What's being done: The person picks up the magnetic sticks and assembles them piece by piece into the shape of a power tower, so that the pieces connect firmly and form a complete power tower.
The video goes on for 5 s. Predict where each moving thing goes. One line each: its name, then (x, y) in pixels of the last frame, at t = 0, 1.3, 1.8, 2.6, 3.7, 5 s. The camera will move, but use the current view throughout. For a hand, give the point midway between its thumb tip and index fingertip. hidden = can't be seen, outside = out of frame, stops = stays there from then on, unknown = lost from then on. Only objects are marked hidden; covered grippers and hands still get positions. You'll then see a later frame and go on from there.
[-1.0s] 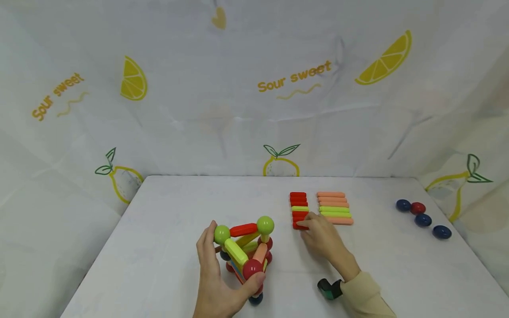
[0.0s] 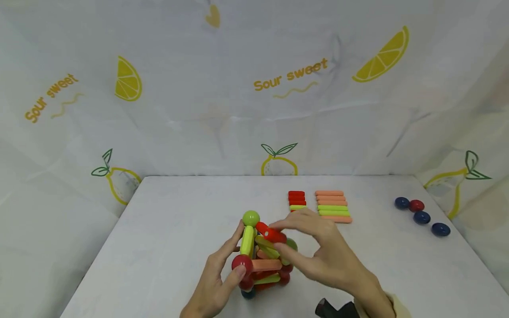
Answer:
short red magnetic stick: (274, 236) (258, 259) (264, 257) (267, 258) stops
short red magnetic stick: (298, 219) (298, 219) (298, 219) (299, 224) (269, 206) (270, 208)
left hand: (249, 243) (249, 243) (256, 246) (265, 249) stops
right hand: (280, 238) (266, 266) (298, 212) (303, 227) (275, 208) (302, 225)

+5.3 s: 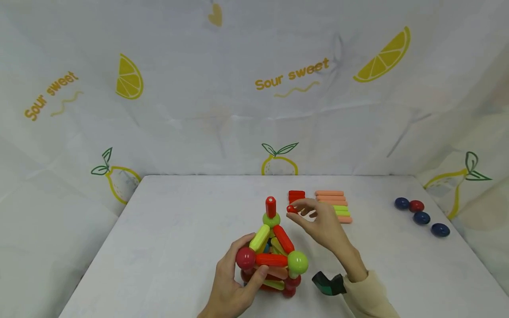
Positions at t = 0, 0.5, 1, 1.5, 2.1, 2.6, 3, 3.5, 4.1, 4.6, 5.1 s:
short lime magnetic stick: (260, 238) (259, 238) (260, 238) (260, 239) (255, 253) (259, 258) (268, 245) stops
short red magnetic stick: (272, 260) (271, 259) (272, 260) (272, 261) (275, 269) (282, 256) (283, 229) stops
short red magnetic stick: (271, 207) (271, 207) (271, 207) (271, 208) (257, 218) (242, 227) stops
short red magnetic stick: (293, 209) (299, 241) (299, 250) (299, 251) (300, 250) (293, 222) (276, 198) stops
short lime magnetic stick: (299, 208) (299, 208) (299, 208) (299, 208) (299, 208) (297, 209) (299, 217) (299, 226) (293, 239) stops
left hand: (269, 250) (269, 250) (267, 249) (264, 235) (263, 243) (263, 248) (263, 238) (253, 233) stops
right hand: (297, 215) (304, 243) (299, 252) (298, 258) (309, 213) (299, 217) (301, 219) (301, 226) (297, 241) (382, 199) (454, 228)

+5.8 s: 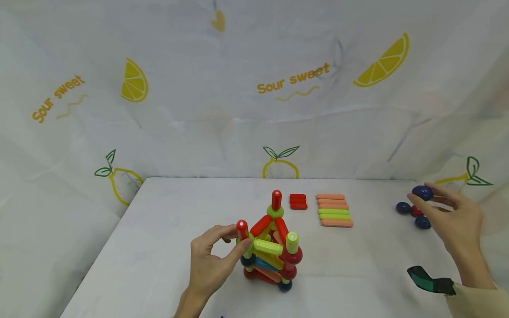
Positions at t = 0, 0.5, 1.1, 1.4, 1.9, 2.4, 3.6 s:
dark blue magnetic ball: (422, 193) (319, 174) (277, 187) stops
dark blue magnetic ball: (423, 223) (423, 223) (423, 223) (423, 223) (423, 223) (425, 221) (321, 204)
right hand: (428, 191) (324, 176) (277, 191) (276, 191) (357, 169) (433, 213) (324, 208)

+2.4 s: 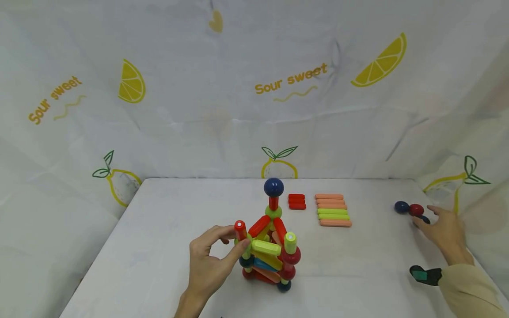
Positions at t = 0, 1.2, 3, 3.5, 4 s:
magnetic stick and ball tower: (268, 249) (268, 250) (270, 259) (271, 262) (270, 266)
short lime magnetic stick: (266, 247) (266, 247) (276, 265) (277, 268) (279, 272)
short red magnetic stick: (280, 230) (280, 231) (274, 240) (273, 242) (271, 246)
short red magnetic stick: (240, 230) (241, 230) (253, 273) (254, 276) (263, 288)
short red magnetic stick: (274, 202) (274, 203) (253, 222) (252, 225) (247, 235)
dark blue magnetic ball: (274, 187) (273, 187) (252, 207) (250, 209) (245, 219)
dark blue magnetic ball: (423, 220) (319, 205) (296, 232) stops
dark blue magnetic ball: (402, 207) (402, 207) hidden (394, 210) (382, 207)
left hand: (251, 235) (251, 235) (252, 269) (254, 228) (261, 245)
right hand: (431, 213) (322, 208) unknown

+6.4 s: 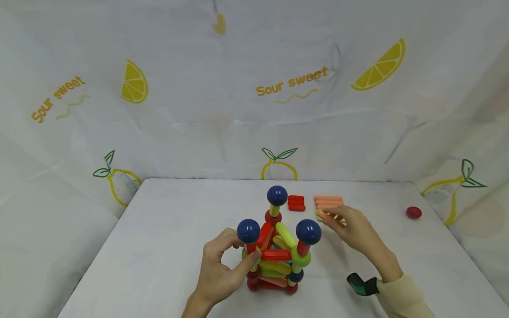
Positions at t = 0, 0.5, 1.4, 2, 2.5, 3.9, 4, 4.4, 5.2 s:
magnetic stick and ball tower: (275, 251) (275, 251) (275, 251) (275, 252) (255, 247) (276, 250) stops
short lime magnetic stick: (285, 235) (286, 235) (290, 239) (285, 233) hidden (277, 257) stops
short red magnetic stick: (265, 234) (265, 234) (266, 230) (267, 228) (255, 222) (283, 235) (283, 236) stops
short red magnetic stick: (303, 249) (303, 249) hidden hidden (264, 254) (252, 256) stops
short red magnetic stick: (251, 247) (251, 248) (251, 247) (251, 246) (231, 217) hidden hidden hidden hidden
short lime magnetic stick: (274, 210) (275, 210) (275, 210) (274, 210) (273, 209) (301, 245) (300, 246) hidden hidden
dark blue magnetic ball: (248, 231) (249, 231) (249, 230) (249, 228) (229, 201) (269, 194) stops
dark blue magnetic ball: (277, 195) (277, 196) (277, 195) (277, 195) (273, 195) (299, 232) (303, 225) (301, 230) (303, 235)
dark blue magnetic ball: (309, 232) (309, 232) (305, 233) (308, 233) (263, 237) (250, 238) stops
long peach magnetic stick: (326, 216) (312, 180) (274, 236) (272, 240) (244, 229) (264, 219) stops
long lime magnetic stick: (329, 216) (329, 216) (329, 216) (329, 216) (329, 216) (282, 198) (274, 205) (270, 231) (275, 243)
left hand: (265, 246) (264, 246) (263, 247) (266, 246) (238, 225) (268, 252) (266, 250) stops
right hand: (329, 219) (316, 186) (274, 242) (279, 232) (325, 203) (288, 203) (278, 213) (272, 238) (273, 249)

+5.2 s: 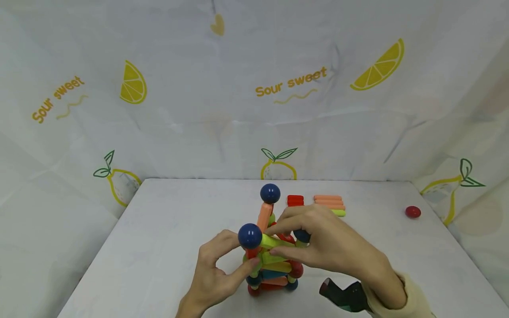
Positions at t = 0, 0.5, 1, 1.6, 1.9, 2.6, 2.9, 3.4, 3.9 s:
magnetic stick and ball tower: (274, 252) (274, 250) (257, 246) (252, 244) (262, 248) (275, 250) stops
short lime magnetic stick: (274, 258) (276, 257) (248, 250) hidden hidden hidden hidden hidden hidden
short red magnetic stick: (285, 238) (281, 232) (269, 227) (267, 228) (270, 247) (277, 261) (278, 262) (275, 262) (273, 262)
short red magnetic stick: (253, 253) (253, 253) (230, 230) (226, 218) (236, 214) hidden hidden hidden hidden
short red magnetic stick: hidden hidden (270, 208) (270, 208) (284, 223) (305, 254) (304, 254) hidden hidden
short lime magnetic stick: hidden (303, 247) (274, 257) (259, 254) (253, 263) stops
dark blue magnetic ball: (270, 193) (270, 193) (271, 193) (270, 192) (286, 208) (309, 238) (310, 235) (308, 239) (306, 241)
dark blue magnetic ball: (302, 235) (308, 228) (274, 240) (257, 237) (250, 246) (249, 241) stops
dark blue magnetic ball: (250, 236) (250, 236) (227, 213) (223, 202) (237, 198) (273, 198) stops
long peach magnetic stick: (265, 216) (265, 216) (254, 213) (251, 209) (262, 216) (286, 229) (283, 226) (277, 221) (276, 222)
long lime magnetic stick: (274, 243) (278, 244) (249, 237) (237, 225) (244, 221) (265, 223) stops
long lime magnetic stick: (338, 213) (338, 213) (338, 213) (326, 210) (326, 213) hidden (281, 214) (279, 240) (278, 246)
left hand: (263, 250) (266, 253) (241, 232) (255, 231) (258, 235) (269, 256) stops
right hand: (273, 248) (294, 222) (329, 202) (333, 220) (331, 219) (323, 179) (286, 220) (277, 248) (275, 252)

